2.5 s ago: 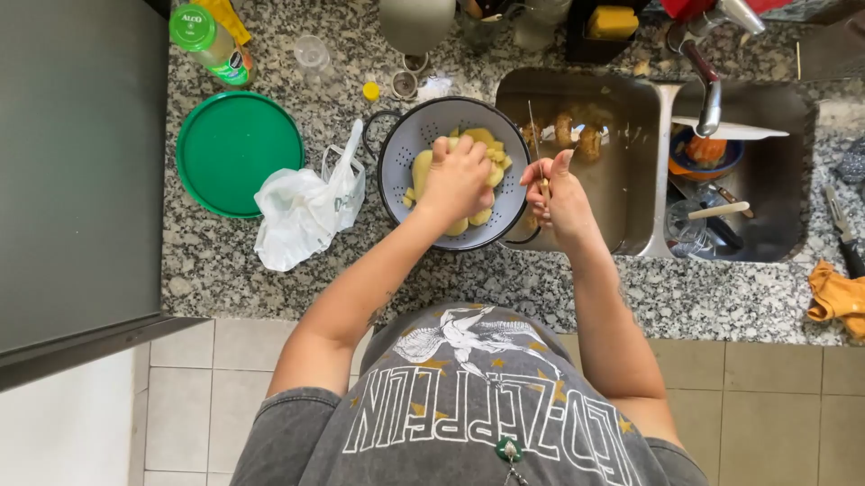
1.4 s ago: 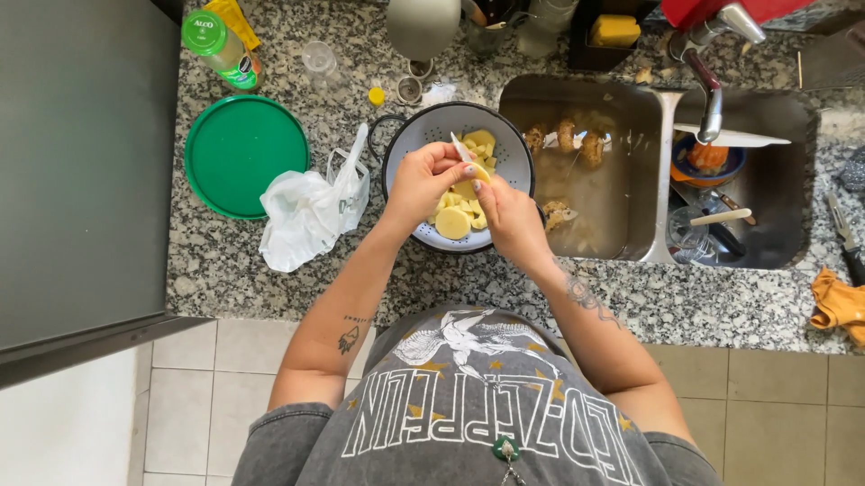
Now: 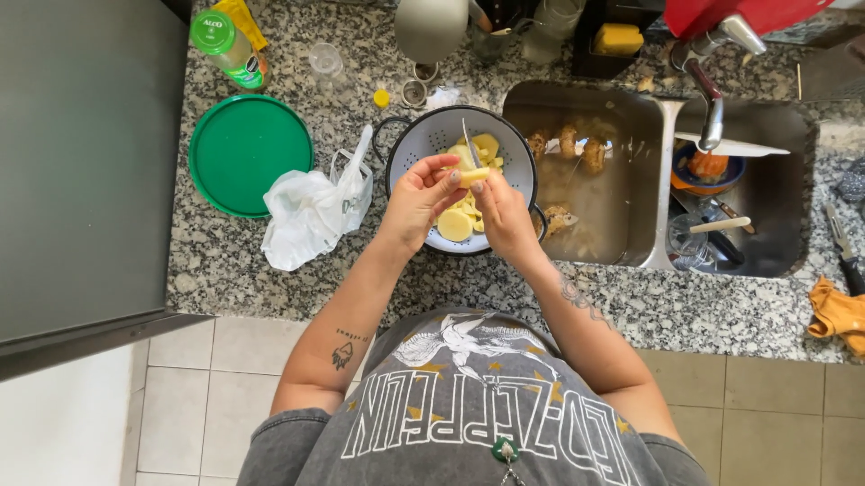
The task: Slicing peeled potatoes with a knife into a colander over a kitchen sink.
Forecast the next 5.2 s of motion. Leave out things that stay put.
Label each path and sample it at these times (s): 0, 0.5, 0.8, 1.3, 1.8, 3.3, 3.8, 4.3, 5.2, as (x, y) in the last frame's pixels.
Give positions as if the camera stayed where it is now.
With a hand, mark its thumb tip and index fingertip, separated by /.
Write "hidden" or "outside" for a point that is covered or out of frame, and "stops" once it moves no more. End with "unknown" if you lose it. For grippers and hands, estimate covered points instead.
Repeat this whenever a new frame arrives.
small kitchen knife: (474, 159) (483, 159) (469, 166) (466, 167) (508, 192) (475, 167) (516, 195) (547, 174) (496, 161)
left hand: (461, 173)/(457, 159) (460, 180)/(459, 169) (468, 182)/(468, 172) (463, 187)/(466, 178) (459, 181)/(464, 175) (470, 184)/(472, 178) (460, 190)/(462, 175) (492, 189)/(491, 183) (483, 193)/(478, 184)
right hand: (474, 179)/(471, 194) (485, 176)/(484, 200) (475, 180)/(479, 199) (464, 186)/(479, 198) (517, 168)/(511, 215) (476, 189)/(486, 206) (538, 158)/(519, 211) (570, 165)/(539, 205) (502, 162)/(503, 204)

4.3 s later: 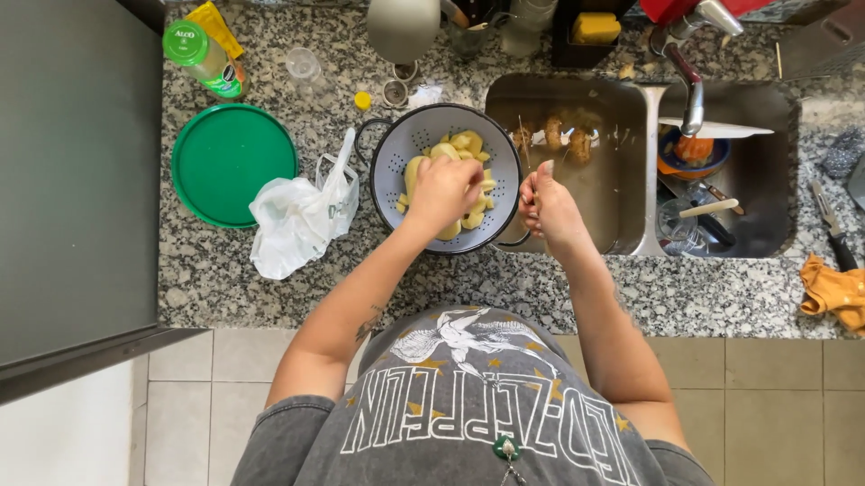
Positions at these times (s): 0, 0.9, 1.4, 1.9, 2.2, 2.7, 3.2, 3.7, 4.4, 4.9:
small kitchen knife: (528, 169) (476, 159) (453, 169) (520, 167) (533, 163) (472, 167) (456, 171) (456, 167) (471, 166) (466, 159)
left hand: (476, 187)/(475, 180) (465, 191)/(460, 183) (459, 193)/(455, 183) (476, 218)/(483, 190) (463, 193)/(467, 190) (454, 175)/(444, 150) (453, 176)/(449, 167) (447, 173)/(441, 155) (442, 168)/(443, 160) (449, 188)/(446, 172)
right hand: (551, 158)/(523, 200) (482, 160)/(486, 201) (463, 171)/(474, 208) (550, 139)/(516, 184) (559, 148)/(525, 187) (463, 194)/(483, 199) (457, 190)/(475, 203) (446, 189)/(468, 200) (489, 165)/(473, 201) (468, 172)/(469, 202)

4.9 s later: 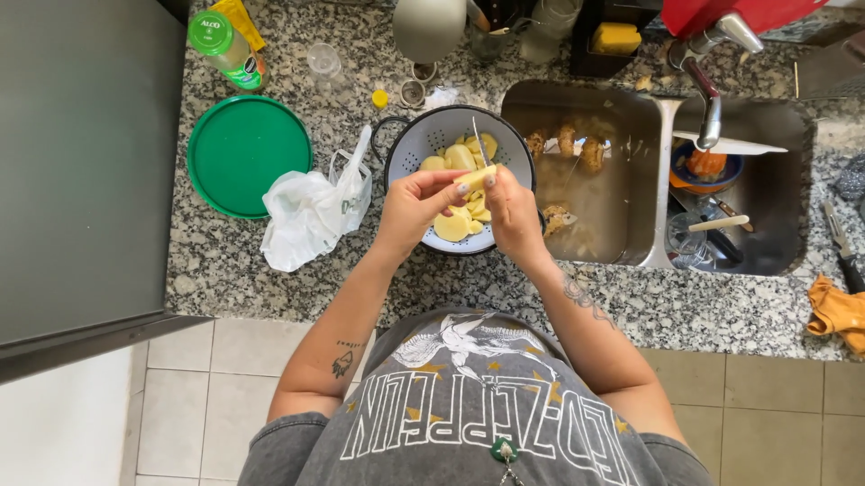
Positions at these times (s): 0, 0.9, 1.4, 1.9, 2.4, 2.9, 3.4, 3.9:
small kitchen knife: (485, 159) (476, 163) (470, 164) (489, 173) (534, 167) (495, 159) (483, 167) (472, 166)
left hand: (468, 187)/(464, 172) (472, 186)/(466, 171) (469, 184)/(466, 172) (468, 180)/(467, 168) (482, 210)/(475, 202) (477, 185)/(480, 178) (482, 187)/(483, 183) (470, 185)/(477, 182)
right hand: (487, 173)/(486, 203) (482, 175)/(479, 210) (468, 183)/(470, 184) (492, 173)/(495, 217) (549, 146)/(527, 196) (499, 173)/(493, 202) (485, 176)/(483, 214) (473, 181)/(476, 202)

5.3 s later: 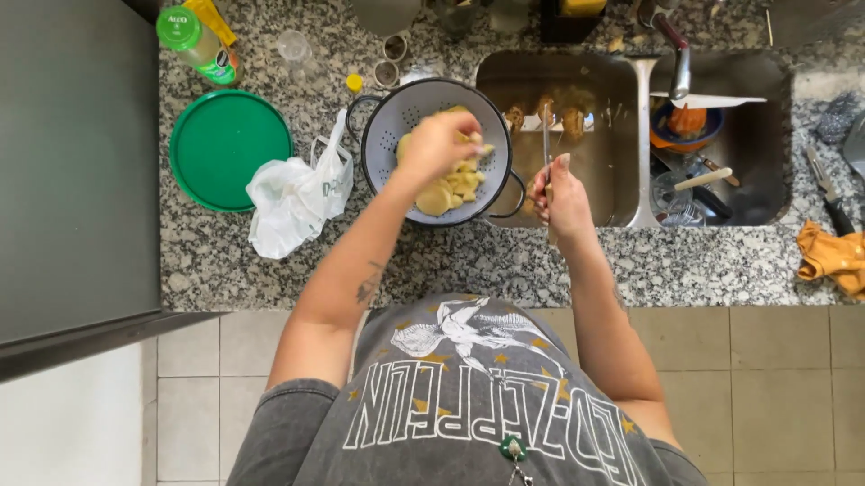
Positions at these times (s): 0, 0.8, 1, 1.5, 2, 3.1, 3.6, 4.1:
small kitchen knife: (547, 155) (447, 148) (448, 147) (480, 148) (488, 162) (457, 144) (422, 146) (438, 137)
round peeled potato slice: (432, 197) (432, 197) (432, 197) (432, 197) (446, 167) (423, 148) (430, 152) (432, 148)
left hand: (478, 152)/(483, 137) (421, 174)/(424, 170) (424, 166)/(425, 166) (423, 168)/(427, 138) (453, 167)/(447, 147) (415, 138)/(415, 132) (427, 143)/(428, 144) (413, 137)/(414, 136)
right hand: (566, 154)/(533, 189) (438, 158)/(438, 191) (452, 155)/(447, 200) (498, 132)/(477, 180) (476, 171)/(482, 189) (470, 146)/(458, 184) (421, 158)/(436, 178) (427, 160)/(439, 180)

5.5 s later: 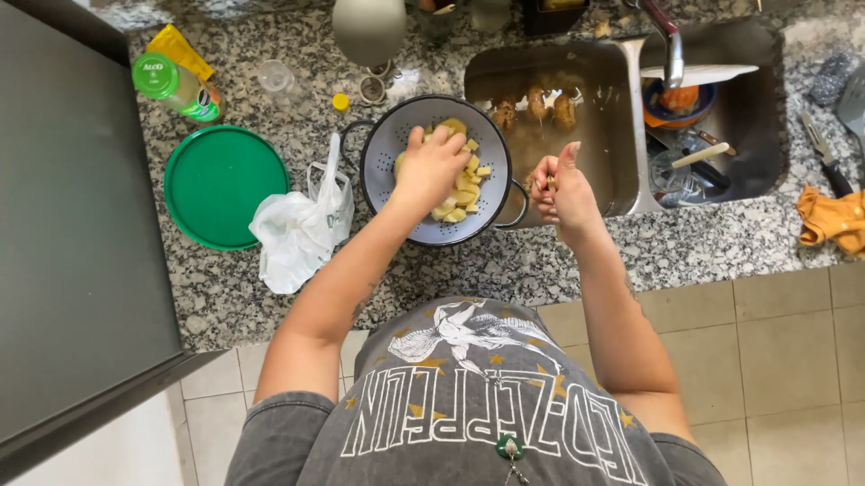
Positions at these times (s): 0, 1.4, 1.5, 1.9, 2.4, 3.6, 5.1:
small kitchen knife: (547, 158) (458, 171) (487, 174) (554, 158) (556, 162) (509, 170) (450, 162)
left hand: (454, 166)/(459, 164) (421, 191)/(421, 152) (430, 184)/(434, 161) (476, 182)/(476, 159) (443, 210)/(446, 198) (467, 187)/(462, 176) (437, 186)/(433, 175)
right hand: (577, 140)/(538, 185) (478, 157)/(480, 211) (513, 144)/(494, 200) (591, 137)/(544, 181) (585, 150)/(546, 189) (507, 180)/(504, 204) (456, 173)/(459, 207)

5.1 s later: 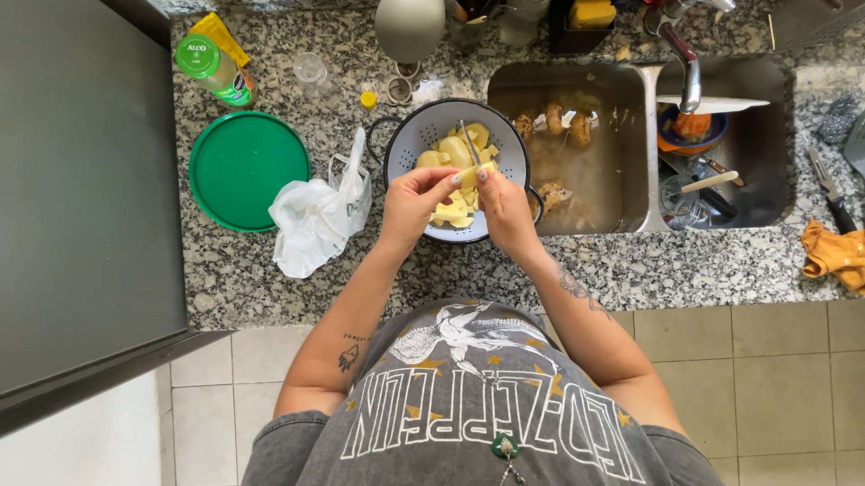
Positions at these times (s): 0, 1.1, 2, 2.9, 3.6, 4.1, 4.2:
small kitchen knife: (476, 158) (459, 163) (500, 159) (478, 163) (463, 164) (523, 167) (519, 167)
left hand: (463, 178)/(459, 168) (466, 180)/(460, 171) (442, 221)/(440, 213) (459, 190)/(455, 181) (462, 186)/(463, 176) (472, 199)/(477, 180) (482, 203)/(486, 176)
right hand: (481, 168)/(480, 202) (472, 172)/(464, 204) (522, 161)/(503, 200) (489, 170)/(488, 212) (467, 171)/(469, 208) (556, 132)/(511, 178) (552, 135)/(505, 184)

